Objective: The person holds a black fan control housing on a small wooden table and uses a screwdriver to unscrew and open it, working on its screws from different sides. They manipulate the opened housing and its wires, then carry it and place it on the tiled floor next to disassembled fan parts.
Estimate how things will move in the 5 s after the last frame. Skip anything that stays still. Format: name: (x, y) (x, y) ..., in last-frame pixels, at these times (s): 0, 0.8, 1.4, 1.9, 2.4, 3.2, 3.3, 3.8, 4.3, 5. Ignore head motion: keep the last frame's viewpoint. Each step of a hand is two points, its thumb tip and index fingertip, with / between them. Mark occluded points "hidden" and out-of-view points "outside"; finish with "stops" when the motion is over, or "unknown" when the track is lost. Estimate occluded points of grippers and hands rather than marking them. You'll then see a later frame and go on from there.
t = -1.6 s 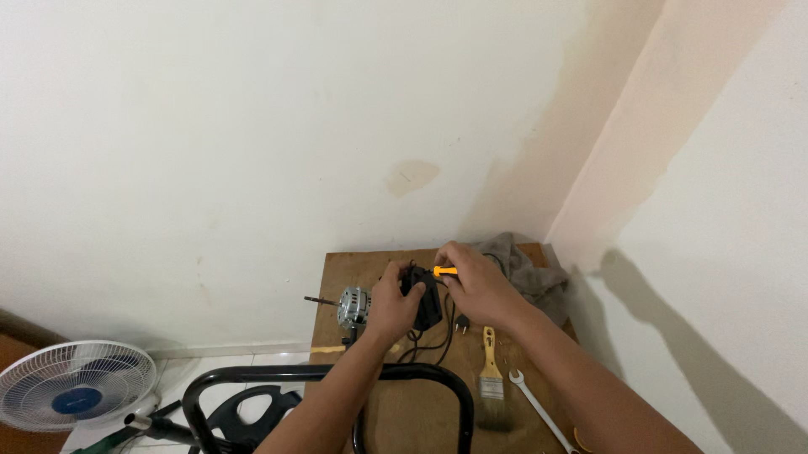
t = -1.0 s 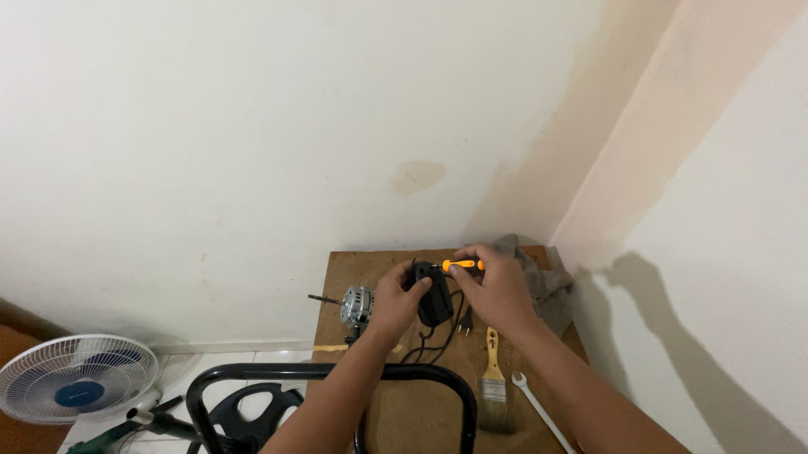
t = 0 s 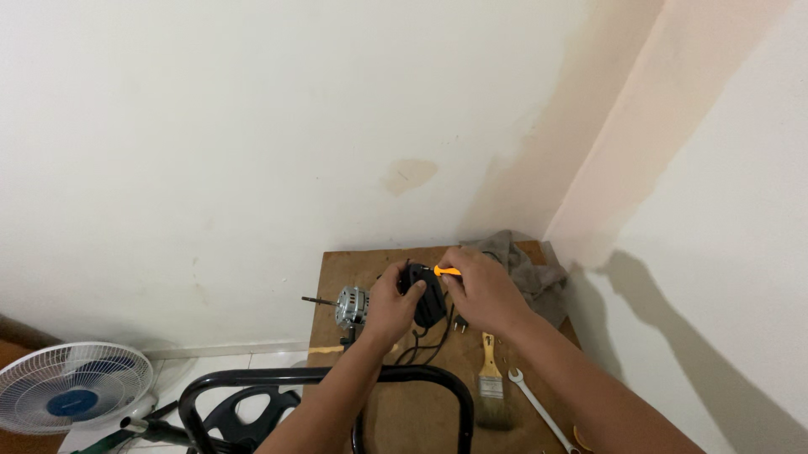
right hand: (441, 274)/(445, 267) (446, 260)/(453, 259) (459, 265)/(459, 260) (454, 265)/(458, 267) (450, 271)/(451, 269) (449, 275)/(452, 265) (445, 268)/(451, 264) (451, 263)/(459, 250) (459, 259)/(465, 261) (450, 268)/(453, 261)

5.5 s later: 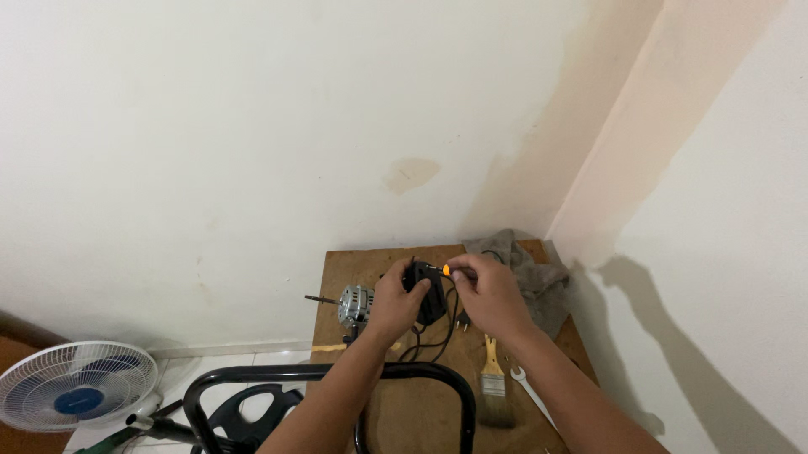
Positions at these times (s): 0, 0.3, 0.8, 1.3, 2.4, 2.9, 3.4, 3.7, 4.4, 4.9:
right hand: (454, 271)/(450, 264) (460, 263)/(460, 260) (456, 285)/(446, 278) (465, 273)/(461, 269) (462, 275)/(468, 263) (465, 272)/(471, 265) (464, 273)/(470, 263) (465, 276)/(467, 259) (465, 276)/(473, 264) (472, 275)/(472, 265)

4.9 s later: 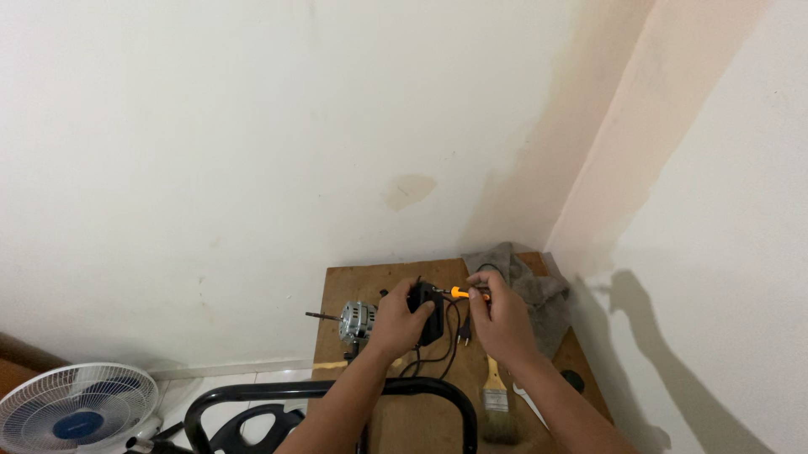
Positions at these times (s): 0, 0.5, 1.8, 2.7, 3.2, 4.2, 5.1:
black fan control housing: (429, 313) (430, 311) (430, 313) (467, 320) (447, 312) (425, 319) (431, 339)
orange and black screwdriver: (462, 293) (462, 292) (465, 305) (479, 316) (494, 321) (512, 315) (457, 319)
left hand: (430, 304)/(420, 281) (429, 300)/(419, 277) (432, 301)/(422, 278) (462, 336)/(472, 322) (460, 332)/(454, 294) (416, 282)/(425, 285) (428, 283)/(429, 298)
right hand: (471, 288)/(471, 279) (474, 295)/(473, 285) (471, 318)/(468, 301) (481, 307)/(466, 304) (493, 308)/(479, 313) (508, 315)/(496, 316) (434, 336)/(440, 328)

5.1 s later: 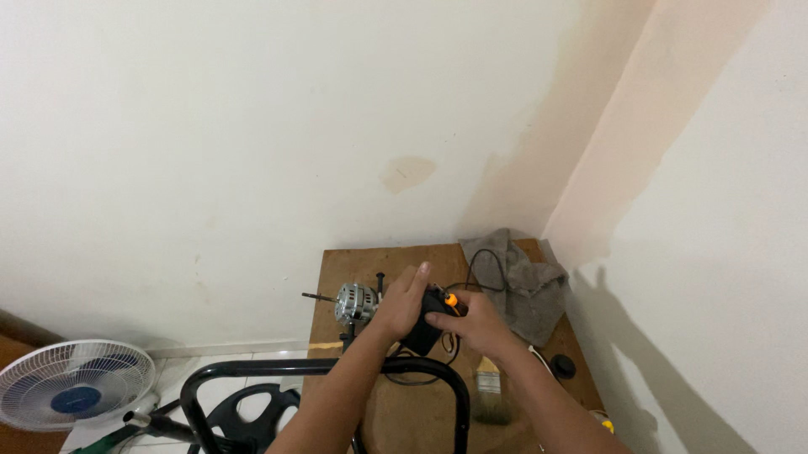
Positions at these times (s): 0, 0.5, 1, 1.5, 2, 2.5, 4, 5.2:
black fan control housing: (427, 322) (452, 292) (436, 273) (434, 268) (433, 260) (430, 250) (422, 257) (425, 260)
orange and black screwdriver: (453, 303) (490, 301) (464, 275) (443, 280) (441, 274) (435, 271) (442, 286) (445, 291)
left hand: (426, 266)/(425, 282) (446, 296)/(427, 290) (433, 278)/(425, 268) (434, 288)/(432, 266) (433, 283)/(426, 256) (399, 253)/(415, 253) (404, 258)/(418, 250) (412, 261)/(417, 252)
right hand: (430, 318)/(436, 311) (469, 294)/(470, 307) (471, 289)/(468, 272) (445, 288)/(445, 271) (436, 273)/(449, 278) (427, 276)/(439, 267) (442, 289)/(439, 280) (440, 294)/(438, 279)

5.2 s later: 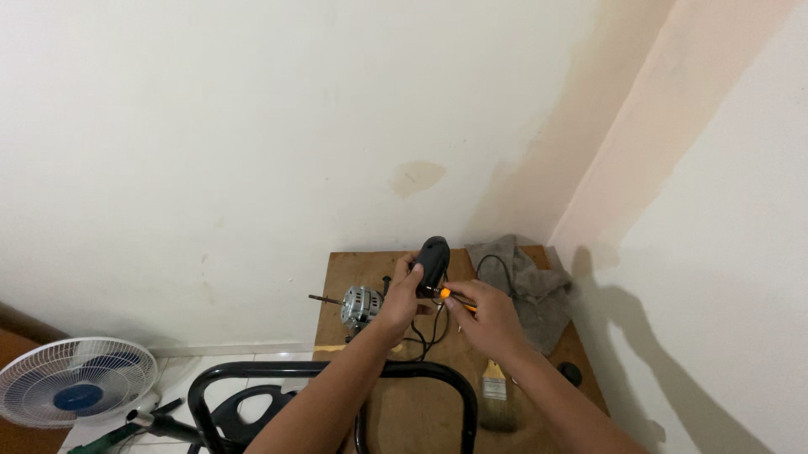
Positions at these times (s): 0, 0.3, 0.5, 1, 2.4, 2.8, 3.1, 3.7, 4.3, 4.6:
orange and black screwdriver: (452, 296) (446, 293) (452, 287) (437, 290) (435, 287) (438, 287) (433, 290) (439, 289) (450, 290) (448, 292)
left hand: (419, 265)/(424, 256) (412, 262)/(430, 265) (401, 259)/(425, 264) (403, 261)/(430, 264) (416, 267)/(436, 285) (418, 268)/(437, 284) (416, 271)/(436, 286) (412, 265)/(428, 270) (415, 266)/(423, 256) (413, 265)/(423, 258)
right hand: (447, 299)/(445, 284) (449, 300)/(449, 287) (451, 292)/(458, 280) (437, 295)/(441, 284) (440, 292)/(441, 280) (443, 295)/(446, 280) (435, 300)/(438, 285) (441, 293)/(446, 294) (449, 283)/(447, 285) (447, 294)/(442, 281)

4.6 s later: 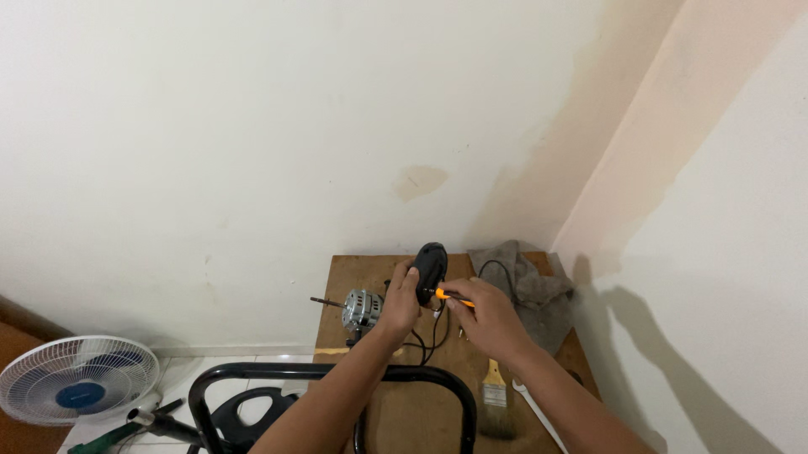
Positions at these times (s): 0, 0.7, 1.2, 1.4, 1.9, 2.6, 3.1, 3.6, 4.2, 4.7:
orange and black screwdriver: (448, 296) (454, 289) (452, 295) (456, 295) (457, 303) (457, 295) (455, 281) (442, 288) stops
left hand: (414, 269)/(425, 262) (414, 267)/(423, 259) (417, 266)/(423, 257) (420, 268)/(426, 260) (419, 267)/(421, 256) (420, 266)/(424, 258) (407, 263)/(436, 277) (408, 268)/(435, 273) (418, 265)/(439, 279) (415, 266)/(436, 280)
right hand: (447, 298)/(442, 286) (452, 289)/(451, 284) (460, 286)/(451, 311) (458, 296)/(460, 302) (465, 291)/(454, 317) (455, 297)/(452, 287) (456, 288)/(462, 275) (440, 294)/(446, 279) (445, 299)/(444, 287) (438, 297)/(440, 282)

